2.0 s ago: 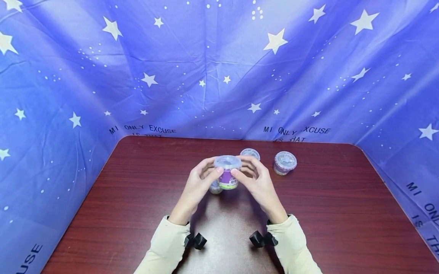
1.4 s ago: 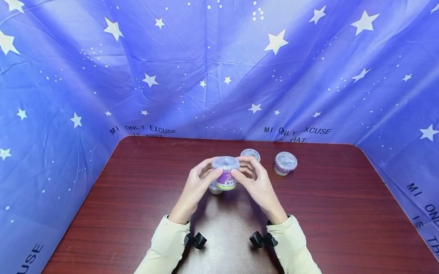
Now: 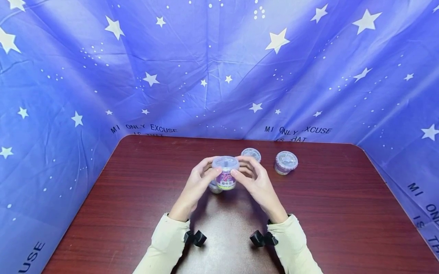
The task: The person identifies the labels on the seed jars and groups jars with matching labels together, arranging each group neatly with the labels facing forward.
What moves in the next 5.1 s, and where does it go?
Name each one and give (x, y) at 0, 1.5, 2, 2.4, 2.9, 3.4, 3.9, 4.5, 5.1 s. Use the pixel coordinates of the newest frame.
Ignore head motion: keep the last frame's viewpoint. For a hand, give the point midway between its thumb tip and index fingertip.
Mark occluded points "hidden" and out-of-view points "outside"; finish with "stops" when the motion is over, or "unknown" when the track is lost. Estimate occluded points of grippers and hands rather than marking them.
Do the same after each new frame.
seed jar with purple label: (225, 173) (221, 161) (219, 153) stops
left hand: (224, 164) (218, 154) (215, 147) (213, 146) (213, 148) (212, 150) (212, 151) (212, 152) (209, 147)
right hand: (236, 166) (231, 155) (228, 147) (226, 147) (224, 149) unknown

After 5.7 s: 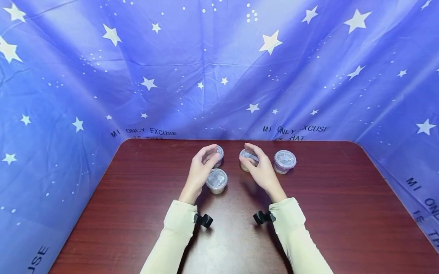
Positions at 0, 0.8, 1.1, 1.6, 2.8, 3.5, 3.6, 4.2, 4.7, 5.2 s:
seed jar with yellow label: (248, 159) (248, 159) (248, 159) (251, 158) (255, 156) (252, 159) (250, 161) (237, 171) stops
left hand: (220, 151) (248, 156) (248, 158) (247, 158) (252, 154) (248, 156) (245, 157) (231, 163) stops
right hand: (246, 151) (265, 156) (265, 157) (262, 157) (266, 154) (263, 156) (261, 158) (252, 166) (249, 165) (248, 165)

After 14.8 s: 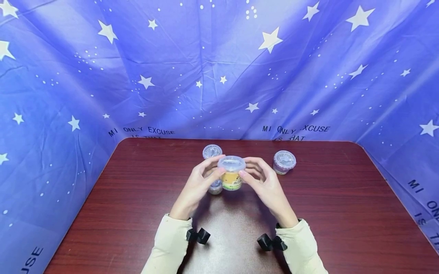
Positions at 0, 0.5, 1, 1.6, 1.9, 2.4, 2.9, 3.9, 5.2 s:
seed jar with yellow label: (232, 173) (234, 175) (233, 174) (233, 174) (234, 174) (237, 175) (244, 178) (248, 180) (250, 183)
left hand: (228, 163) (230, 164) (231, 165) (231, 167) (232, 166) (235, 167) (241, 172) (245, 174) (250, 175)
right hand: (244, 167) (243, 166) (242, 167) (247, 162) (246, 164) (250, 166) (256, 171) (259, 174) (264, 176)

